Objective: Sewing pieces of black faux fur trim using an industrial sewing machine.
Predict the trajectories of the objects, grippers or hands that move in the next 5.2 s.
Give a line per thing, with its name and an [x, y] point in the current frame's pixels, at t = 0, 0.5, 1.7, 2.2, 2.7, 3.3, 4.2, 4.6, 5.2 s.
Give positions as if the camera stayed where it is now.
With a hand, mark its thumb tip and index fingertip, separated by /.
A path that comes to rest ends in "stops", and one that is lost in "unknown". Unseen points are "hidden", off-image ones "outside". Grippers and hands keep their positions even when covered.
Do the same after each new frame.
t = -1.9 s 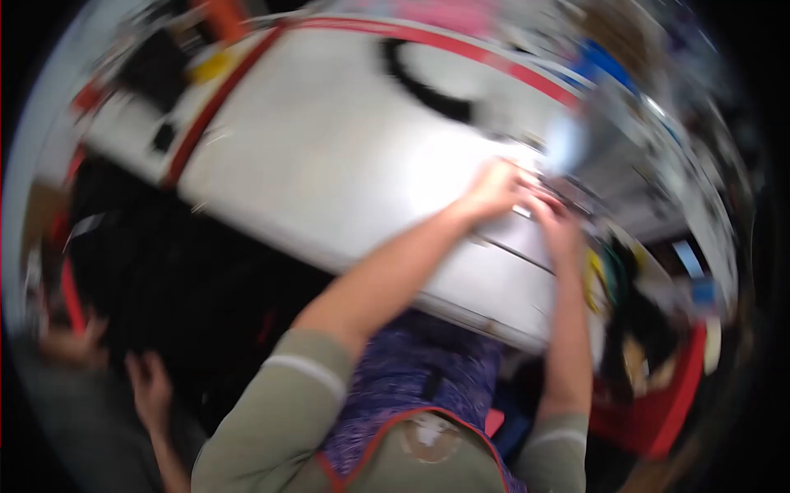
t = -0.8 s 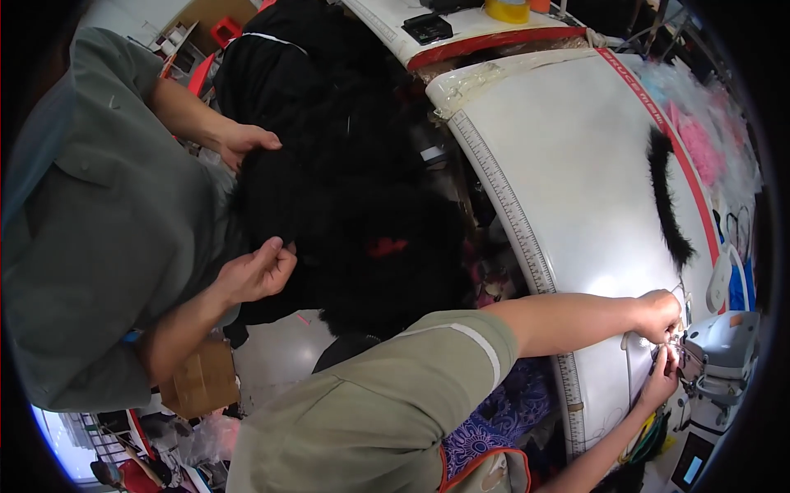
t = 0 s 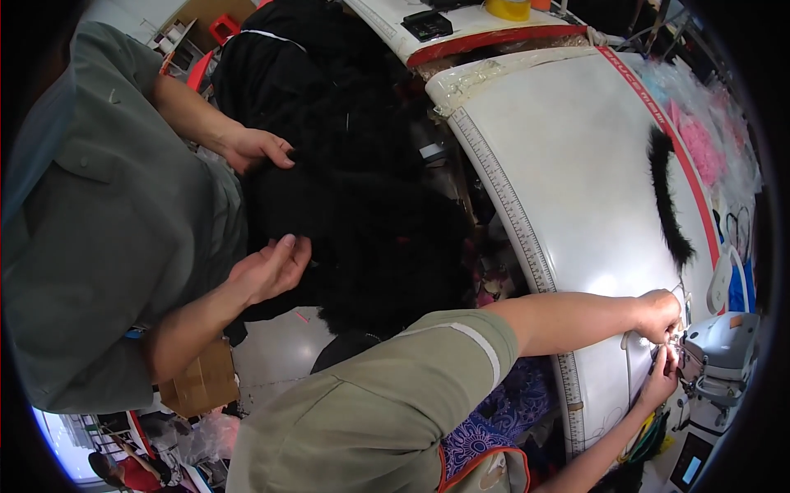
right hand: [664, 350]/[664, 348] [664, 350]/[663, 349] [664, 352]/[664, 350] [665, 351]/[665, 350] [664, 351]/[665, 349] [665, 351]/[664, 351] [651, 400]/[659, 400] [638, 438]/[649, 434] [656, 342]/[660, 342]

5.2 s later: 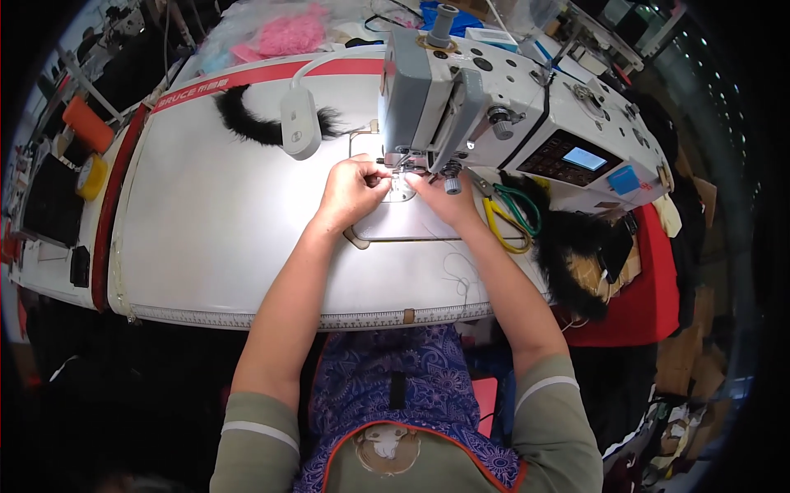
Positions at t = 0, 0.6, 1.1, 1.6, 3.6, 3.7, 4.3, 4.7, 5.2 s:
left hand: [387, 182]/[383, 181] [391, 180]/[388, 178] [393, 179]/[386, 179] [392, 181]/[389, 177] [398, 180]/[399, 175] [399, 180]/[397, 176] [394, 179]/[395, 173] [390, 182]/[389, 181] [391, 211]/[390, 210]
right hand: [407, 178]/[414, 171] [402, 183]/[405, 180] [402, 185]/[403, 179] [403, 184]/[403, 179] [419, 169]/[418, 165] [419, 170]/[420, 161] [412, 169]/[410, 165] [411, 178]/[411, 171] [469, 277]/[470, 264]

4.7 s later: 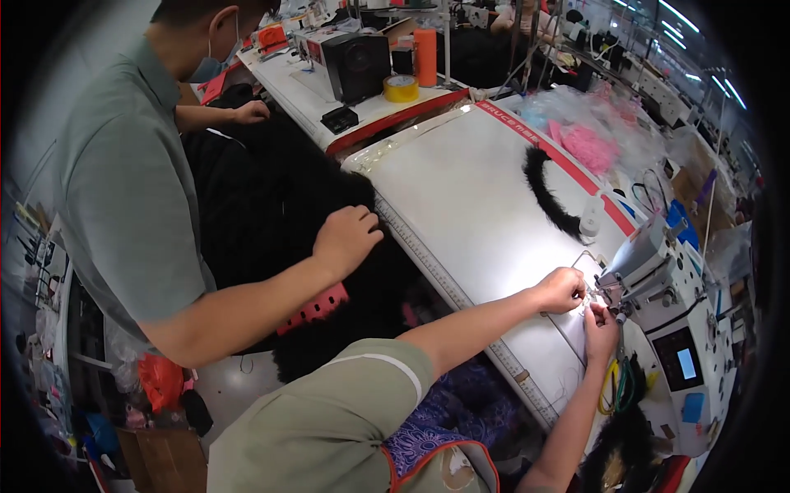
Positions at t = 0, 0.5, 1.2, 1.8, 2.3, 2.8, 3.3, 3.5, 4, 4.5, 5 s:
left hand: [577, 300]/[577, 298] [565, 315]/[566, 313] [452, 461]/[455, 453] [451, 452]/[451, 443] [450, 447]/[448, 440] [449, 448]/[447, 440] [447, 447]/[444, 439] [448, 446]/[449, 441] [497, 441]/[496, 443] outside outside
right hand: [587, 311]/[590, 307] [568, 392]/[577, 384] [508, 472]/[507, 469] [502, 490]/[510, 486] unknown

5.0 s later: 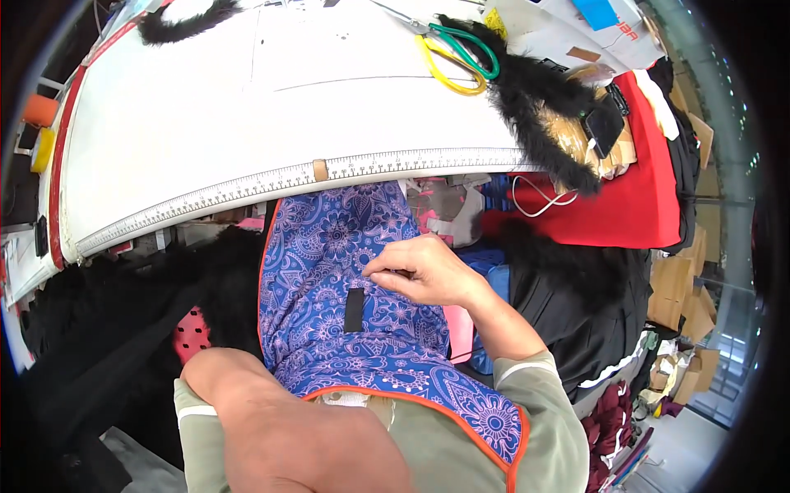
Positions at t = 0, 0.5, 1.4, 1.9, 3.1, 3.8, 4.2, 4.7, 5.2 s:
scissors with yellow and green handles: [444, 46] [444, 46] [444, 46] [444, 46] [444, 46] [444, 46] [441, 53] [410, 74] [425, 68]
thin black sewing thread: hidden hidden [318, 35] [317, 36] [312, 54] [335, 67] [327, 60] [320, 61] [311, 53]
left hand: outside outside [297, 178]/[307, 165] [316, 33]/[301, 34] [286, 78]/[291, 59] [316, 80]/[317, 76] [301, 63]/[305, 60] [300, 62]/[305, 56] [301, 59]/[304, 54]
right hand: [380, 281]/[374, 275] [374, 254]/[369, 248] [318, 40]/[319, 39] [322, 51]/[321, 51] [312, 56]/[314, 63] [465, 76]/[465, 50] [469, 74]/[467, 48] [434, 96]/[439, 60] [438, 91]/[451, 68]

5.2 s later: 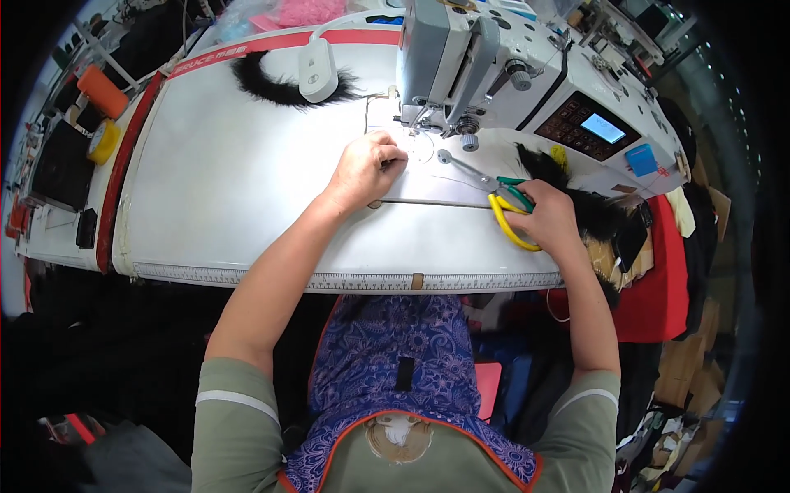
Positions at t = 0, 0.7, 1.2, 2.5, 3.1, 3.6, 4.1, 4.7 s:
scissors with yellow and green handles: [501, 195] [517, 181] stops
thin black sewing thread: [410, 160] [406, 140] [413, 145] [412, 145] [413, 144] hidden hidden hidden
left hand: [400, 163]/[403, 159] [398, 146]/[399, 142] [405, 148]/[405, 144] [404, 149]/[404, 145] [407, 147]/[405, 145] [421, 152]/[423, 143] [424, 143]/[420, 140] [424, 142]/[422, 138]
right hand: [507, 215]/[520, 194] [424, 147]/[427, 138] [421, 151]/[421, 146] [419, 152]/[420, 149] [420, 151]/[421, 148] [425, 146]/[424, 142] [443, 138]/[443, 133] [443, 137]/[444, 133]

